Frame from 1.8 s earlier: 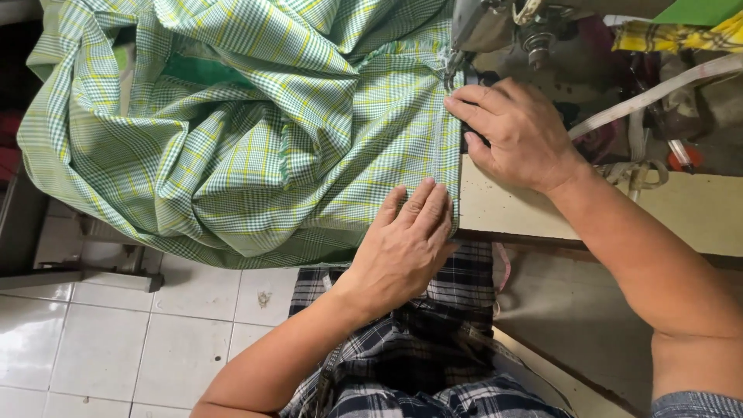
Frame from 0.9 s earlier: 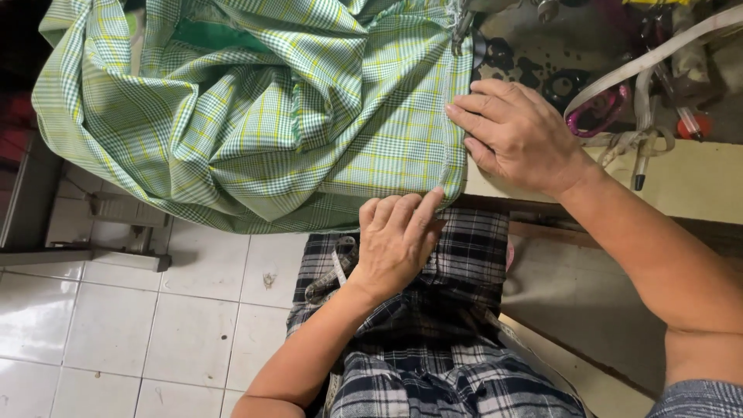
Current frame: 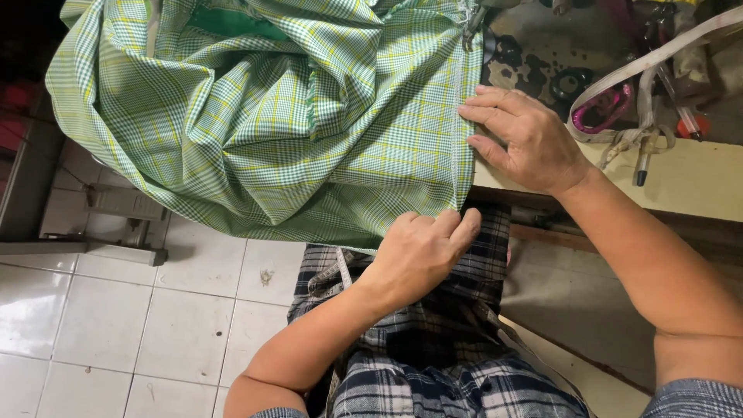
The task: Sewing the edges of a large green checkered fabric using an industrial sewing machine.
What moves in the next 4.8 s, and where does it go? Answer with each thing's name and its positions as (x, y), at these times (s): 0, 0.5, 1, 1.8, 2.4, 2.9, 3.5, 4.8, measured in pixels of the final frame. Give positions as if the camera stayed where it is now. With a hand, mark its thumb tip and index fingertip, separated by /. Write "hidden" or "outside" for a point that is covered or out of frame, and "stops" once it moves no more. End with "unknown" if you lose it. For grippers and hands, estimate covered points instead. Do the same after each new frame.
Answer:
large green checkered fabric: (276, 102) (277, 98) (278, 88) (277, 69) (278, 63) (274, 63) (272, 67) (272, 86)
left hand: (462, 228)/(471, 210) (438, 221)/(450, 182) (452, 211)/(464, 178) (478, 214)/(469, 177) (481, 180)/(472, 147) (478, 161)/(473, 124) (480, 141)/(478, 102) (387, 215)/(361, 197)
right hand: (466, 139)/(459, 112) (461, 155)/(458, 126) (468, 150)/(458, 144) (463, 103)/(458, 75) (463, 103)/(462, 71) (463, 101)/(464, 70) (475, 91)/(463, 66) (469, 101)/(470, 66)

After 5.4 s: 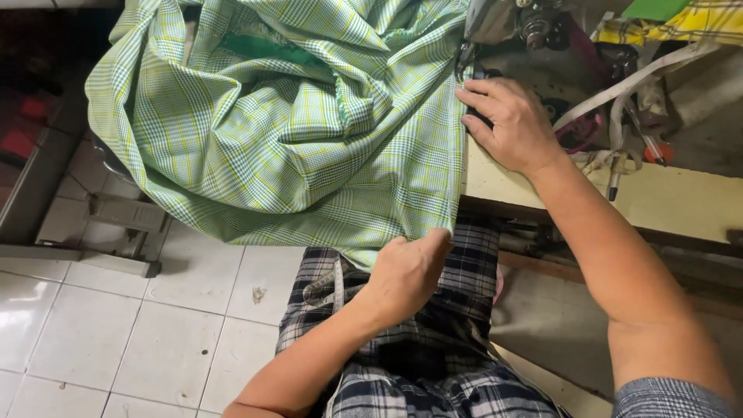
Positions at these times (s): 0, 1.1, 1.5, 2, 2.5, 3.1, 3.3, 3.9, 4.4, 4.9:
left hand: (430, 246)/(434, 256) (425, 247)/(417, 246) (438, 226)/(434, 201) (422, 198)/(434, 177) (431, 198)/(444, 173) (430, 209)/(448, 179) (436, 212)/(447, 180) (439, 202)/(453, 173) (446, 190)/(457, 159) (446, 165)/(458, 131)
right hand: (464, 117)/(458, 92) (447, 172)/(451, 146) (448, 177)/(452, 151) (449, 176)/(451, 149) (450, 176)/(452, 150) (455, 120)/(460, 99) (446, 148)/(455, 113) (449, 143)/(454, 110) (456, 128)/(459, 98) (460, 124)/(460, 102)

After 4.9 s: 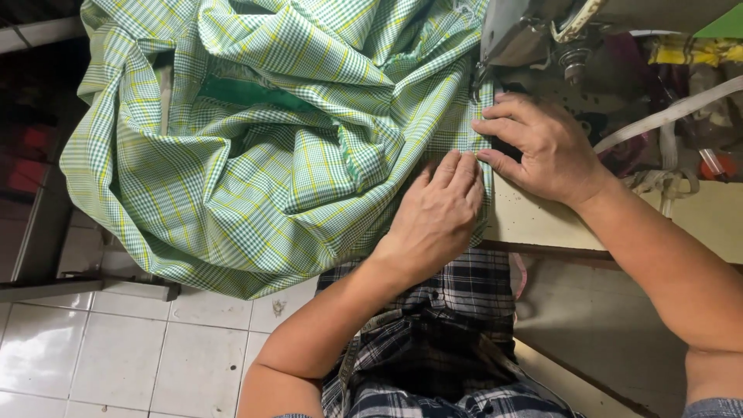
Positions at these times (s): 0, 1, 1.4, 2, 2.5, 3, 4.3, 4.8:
large green checkered fabric: (281, 149) (282, 142) (273, 148) (289, 135) (296, 149) (301, 160) (280, 156) (278, 158)
left hand: (466, 208)/(477, 168) (471, 153)/(480, 133) (429, 212)/(449, 202) (346, 248)/(332, 236) (378, 322)/(380, 318) (324, 255)/(318, 214) (342, 163)/(324, 137) (427, 234)/(426, 207)
right hand: (478, 154)/(476, 127) (487, 140)/(479, 111) (487, 141)/(478, 114) (424, 312)/(418, 298) (399, 307)/(386, 284) (428, 296)/(421, 279) (413, 319)/(403, 307) (430, 279)/(423, 279)

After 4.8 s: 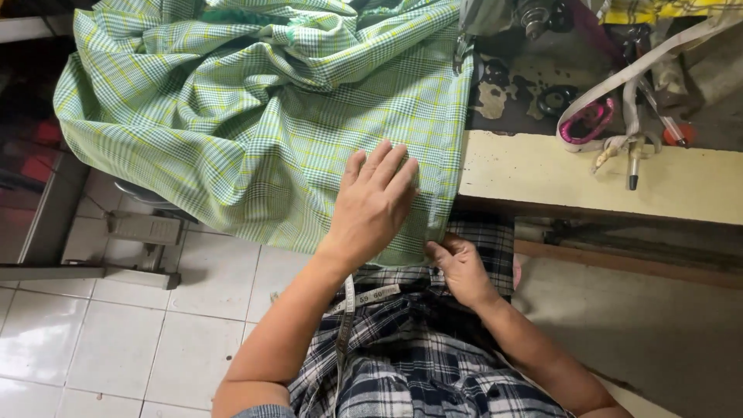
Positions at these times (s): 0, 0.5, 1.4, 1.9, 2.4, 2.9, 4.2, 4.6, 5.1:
left hand: (416, 188)/(415, 161) (437, 210)/(444, 184) (431, 233)/(448, 199) (432, 232)/(446, 195) (427, 235)/(443, 195) (424, 237)/(442, 200) (436, 213)/(445, 192) (428, 212)/(445, 192) (430, 211)/(447, 187)
right hand: (421, 243)/(415, 245) (428, 246)/(415, 250) (472, 119)/(473, 109) (460, 104)/(472, 96) (461, 103)/(470, 87) (460, 91)/(468, 78) (464, 80)/(469, 79) (470, 79)/(471, 79) (470, 76)/(472, 77)

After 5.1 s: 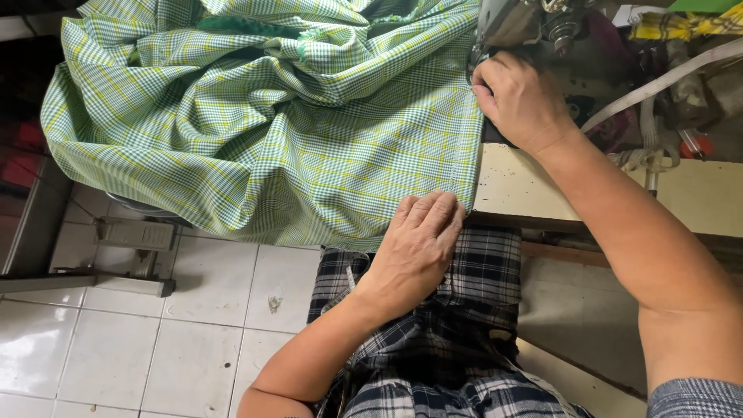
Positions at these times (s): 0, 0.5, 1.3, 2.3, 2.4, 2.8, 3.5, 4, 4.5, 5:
right hand: (480, 85)/(482, 86) (480, 85)/(483, 88) (496, 84)/(491, 98) (483, 123)/(477, 98) (483, 123)/(477, 98) (467, 136)/(474, 94) stops

